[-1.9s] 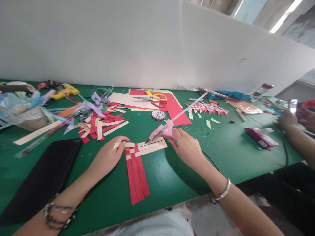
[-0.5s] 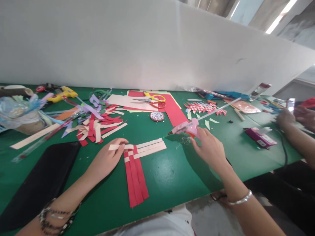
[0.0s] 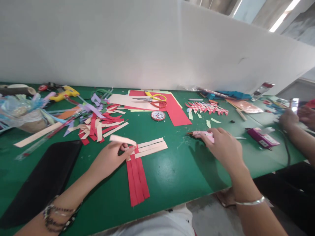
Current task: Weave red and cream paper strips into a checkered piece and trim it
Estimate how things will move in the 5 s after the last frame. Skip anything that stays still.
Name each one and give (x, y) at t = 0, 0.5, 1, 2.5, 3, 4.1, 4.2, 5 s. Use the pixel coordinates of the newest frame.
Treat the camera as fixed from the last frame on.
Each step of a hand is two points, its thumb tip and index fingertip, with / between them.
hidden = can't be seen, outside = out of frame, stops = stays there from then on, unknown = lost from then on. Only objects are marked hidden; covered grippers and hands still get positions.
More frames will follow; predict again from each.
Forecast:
left hand: (133, 147)/(130, 147) (133, 151)/(132, 145) (135, 153)/(135, 150) (135, 153)/(134, 150) (135, 154)/(134, 150) (133, 151)/(134, 151) (133, 151)/(134, 151) (140, 156)/(135, 156)
right hand: (201, 135)/(205, 136) (158, 128)/(155, 125) (142, 157)/(139, 148) (152, 151)/(151, 145) (158, 148)/(157, 144) (162, 147)/(161, 142) (162, 148)/(160, 144) (146, 142)/(146, 145)

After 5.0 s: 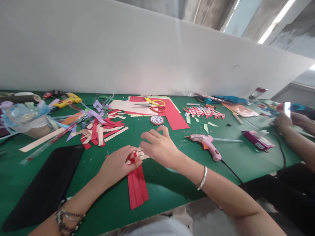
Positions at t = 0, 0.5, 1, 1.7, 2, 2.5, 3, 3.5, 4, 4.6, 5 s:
pink hot glue gun: (207, 142) (204, 140) (204, 136) (160, 146) (159, 146) (164, 144) (173, 142) (183, 141) (189, 141) (203, 140) (203, 142)
left hand: (140, 159)/(135, 160) (131, 152)/(134, 158) (129, 154)/(129, 162) (124, 153)/(124, 161) (123, 153)/(123, 162) (124, 153)/(123, 162) (124, 154)/(123, 162) (125, 153)/(124, 161) (125, 154)/(124, 161) (125, 153)/(124, 162) (130, 169)/(134, 159)
right hand: (145, 145)/(145, 149) (201, 141)/(208, 140) (205, 147)/(206, 145) (163, 160)/(167, 150) (164, 158)/(166, 150) (169, 155)/(170, 148) (179, 153)/(179, 146) (187, 151)/(188, 145) (194, 152)/(194, 145) (195, 139)/(201, 132) (137, 145)/(137, 138)

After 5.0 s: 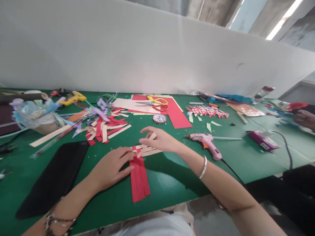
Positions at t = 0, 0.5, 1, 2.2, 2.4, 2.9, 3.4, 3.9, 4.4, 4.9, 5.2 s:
left hand: (133, 165)/(137, 156) (134, 182)/(143, 164) (134, 184)/(143, 164) (133, 183)/(144, 165) (134, 182)/(144, 165) (134, 183)/(143, 166) (134, 184)/(142, 166) (133, 182)/(141, 163) (133, 171)/(139, 159) (133, 169)/(138, 154) (133, 170)/(138, 155)
right hand: (140, 142)/(140, 136) (162, 145)/(159, 144) (165, 146)/(162, 147) (164, 146)/(163, 149) (165, 146)/(163, 149) (168, 147)/(166, 147) (140, 175)/(140, 158) (145, 171)/(147, 156) (148, 169)/(149, 155) (142, 200)/(139, 171) (144, 199)/(140, 173)

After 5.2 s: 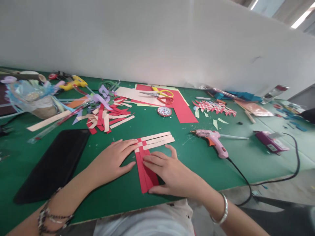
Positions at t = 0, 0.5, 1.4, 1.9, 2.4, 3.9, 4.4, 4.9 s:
left hand: (135, 162)/(140, 147) (134, 162)/(141, 151) (133, 161)/(142, 151) (134, 160)/(143, 151) (136, 162)/(141, 149) (148, 143)/(147, 141) (141, 140)/(146, 146) (143, 147)/(150, 146)
right hand: (147, 192)/(143, 165) (147, 188)/(142, 156) (163, 172)/(158, 149) (170, 166)/(166, 145) (175, 156)/(171, 143) (160, 135)/(160, 139) (160, 137)/(159, 139) (156, 141)/(157, 142)

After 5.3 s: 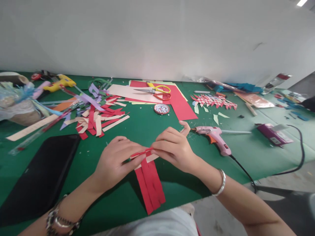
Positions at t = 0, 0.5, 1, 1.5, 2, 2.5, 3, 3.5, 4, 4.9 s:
red and cream woven paper piece: (146, 165) (145, 166) (141, 164) (140, 162) (138, 154) (133, 143) (144, 147) (143, 146) (141, 151) (134, 151)
left hand: (145, 153)/(147, 153) (148, 149)/(146, 150) (145, 147)/(143, 153) (144, 145)/(143, 148) (143, 144)/(138, 156) (135, 135)/(132, 142) (145, 142)/(145, 145) (144, 147)/(144, 146) (144, 144)/(146, 146) (139, 139)/(138, 142)
right hand: (152, 147)/(150, 149) (152, 145)/(152, 149) (153, 143)/(152, 147) (156, 140)/(156, 145) (155, 140)/(155, 137) (159, 135)/(162, 135) (156, 133)/(158, 148) (158, 132)/(156, 148) (154, 139)/(158, 154) (152, 136)/(154, 146)

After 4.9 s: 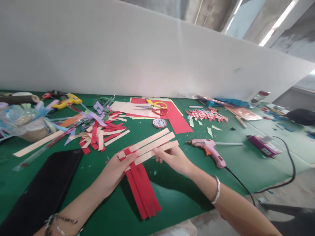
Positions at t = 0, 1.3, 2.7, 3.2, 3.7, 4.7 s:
red and cream woven paper piece: (136, 164) (125, 151) hidden (125, 142) (126, 145) (126, 148)
scissors with yellow and orange handles: (152, 107) hidden (156, 152) (157, 152) (157, 155) (156, 155)
left hand: (141, 152)/(139, 155) (127, 141)/(130, 138) unknown

